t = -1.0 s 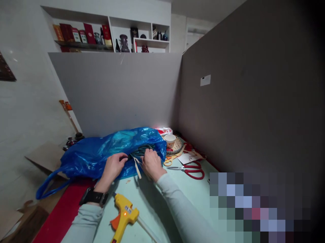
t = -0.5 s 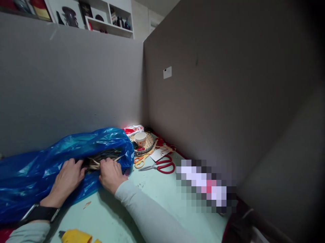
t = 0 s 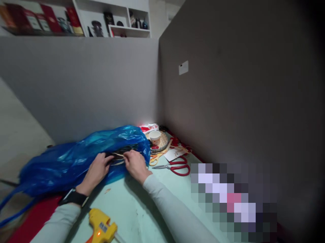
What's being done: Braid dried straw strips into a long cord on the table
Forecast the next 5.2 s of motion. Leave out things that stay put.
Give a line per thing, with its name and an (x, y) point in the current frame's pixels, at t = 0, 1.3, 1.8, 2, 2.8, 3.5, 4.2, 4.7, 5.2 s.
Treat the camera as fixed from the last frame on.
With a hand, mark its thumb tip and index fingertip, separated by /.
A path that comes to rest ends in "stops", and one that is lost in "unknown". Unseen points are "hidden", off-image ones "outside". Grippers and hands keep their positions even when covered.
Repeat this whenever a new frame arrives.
blue plastic bag: (84, 157) (81, 161) (81, 164) (77, 165) (78, 164) (71, 168) stops
tied bundle of dried straw: (117, 159) (109, 158) (109, 162) (109, 162) (105, 159) (104, 158) (107, 157) (93, 163) (93, 163)
pale cream husk strip: hidden hidden hidden hidden hidden hidden (101, 125) (76, 190) (86, 219)
thin straw sliver: hidden hidden hidden hidden hidden hidden (119, 120) (114, 148) (107, 185)
right hand: (139, 156)/(137, 156) (142, 142)/(136, 142) (132, 142)/(127, 142) (127, 134)/(120, 130) (140, 137)/(134, 138) (137, 139)/(137, 142) (149, 119)/(149, 124) (137, 153)/(139, 156) (143, 167)/(144, 171)

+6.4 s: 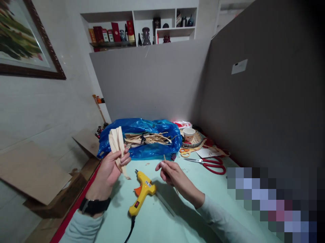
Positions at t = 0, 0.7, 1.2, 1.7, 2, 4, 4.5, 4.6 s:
yellow hot glue gun: (146, 187) (146, 187) (161, 186) (162, 184) (188, 177) hidden hidden hidden
tied bundle of dried straw: (145, 139) (145, 139) (145, 139) (145, 139) (145, 139) (145, 139) (151, 135) (152, 134)
pale cream husk strip: (118, 146) (45, 139) (116, 160) (130, 152) (134, 147) hidden (144, 131) (147, 129)
thin straw sliver: (169, 172) (70, 227) (70, 227) (70, 227) hidden hidden hidden hidden
left hand: (139, 151)/(139, 147) (80, 146)/(75, 142) (142, 167)/(137, 169) (154, 159)/(149, 161) (155, 152)/(150, 153) unknown
right hand: (174, 160)/(173, 169) (107, 242)/(108, 230) (191, 216)/(186, 213) (190, 197)/(189, 195) (212, 189)/(212, 186) (183, 154)/(178, 157) (171, 131)/(170, 131) (172, 129)/(169, 128)

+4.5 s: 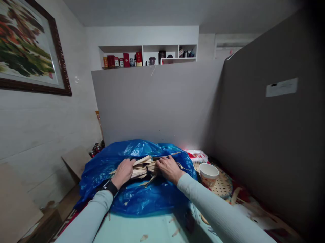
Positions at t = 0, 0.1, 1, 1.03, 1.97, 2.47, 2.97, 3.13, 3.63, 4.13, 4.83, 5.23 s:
tied bundle of dried straw: (147, 169) (149, 167) (150, 172) (150, 172) (151, 170) (152, 170) (159, 167) stops
right hand: (176, 166)/(173, 164) (176, 162)/(173, 160) (172, 168)/(173, 170) (172, 168)/(173, 170) (175, 174)/(165, 163) (172, 173)/(170, 160) (182, 164)/(182, 160) (183, 162)/(182, 159) (182, 173)/(184, 172) (182, 173)/(180, 171) (181, 172)/(182, 172) (183, 167)/(181, 165)

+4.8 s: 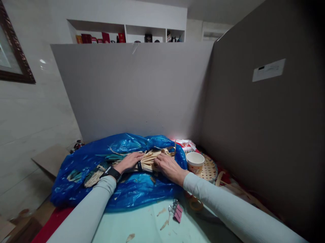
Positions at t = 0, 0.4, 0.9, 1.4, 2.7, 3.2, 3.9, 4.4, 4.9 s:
tied bundle of dried straw: (145, 162) (146, 161) (148, 159) (150, 159) (150, 160) (145, 164) (136, 173) stops
long tan husk strip: hidden hidden hidden hidden (159, 153) (168, 145) (132, 166) (131, 168) (128, 173)
left hand: (161, 159)/(162, 155) (162, 158)/(160, 159) (162, 159)/(160, 158) (160, 158)/(159, 155) (161, 159)/(159, 154) (162, 163)/(161, 157) (156, 160)/(160, 161) (149, 166)/(151, 164) (146, 165)/(148, 165)
right hand: (170, 164)/(171, 164) (172, 159)/(169, 157) (170, 152)/(169, 152) (173, 166)/(172, 164) (193, 150)/(189, 151) (224, 122)/(218, 122) (190, 161)/(182, 160) (158, 168)/(165, 176) (159, 177)/(160, 181)

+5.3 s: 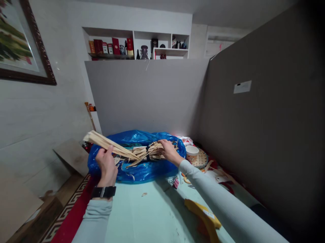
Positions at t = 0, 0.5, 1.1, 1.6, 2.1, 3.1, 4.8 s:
long tan husk strip: (111, 146) (160, 182) (132, 168) (132, 180) (154, 175) (163, 184) (159, 178)
left hand: (129, 143)/(128, 144) (183, 171)/(183, 155) (153, 155)/(153, 152) (158, 156)/(155, 155) (179, 156)/(178, 157) (181, 160)/(178, 152) (174, 160)/(170, 156)
right hand: (174, 147)/(170, 145) (177, 160)/(175, 155) (173, 139)/(173, 133) (178, 157)/(179, 156) (179, 156)/(181, 159) (183, 160)/(182, 164) (177, 164)/(177, 164)

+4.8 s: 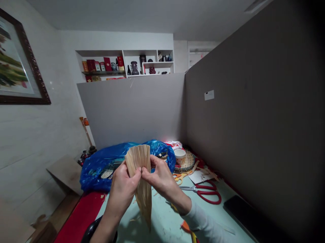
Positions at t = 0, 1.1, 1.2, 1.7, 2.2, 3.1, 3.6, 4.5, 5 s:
long tan husk strip: (142, 181) (142, 182) (141, 182) (120, 170) (126, 190) (126, 181) (116, 195) (144, 193) (152, 214)
narrow tan husk strip: hidden hidden hidden (167, 159) (164, 176) (139, 185) (152, 157) (145, 170) (145, 170)
left hand: (155, 164)/(153, 161) (158, 164)/(155, 158) (158, 163)/(156, 158) (139, 158)/(141, 158) (148, 157)/(149, 155) (145, 155)/(144, 162) (136, 156)/(145, 163) (170, 183)/(169, 188) (148, 205)/(152, 210)
right hand: (158, 168)/(158, 168) (155, 166)/(156, 163) (155, 167)/(155, 163) (185, 141)/(188, 147) (166, 151)/(166, 157) (146, 183)/(145, 200) (169, 158)/(171, 160) (169, 152)/(165, 161) (179, 159)/(176, 168)

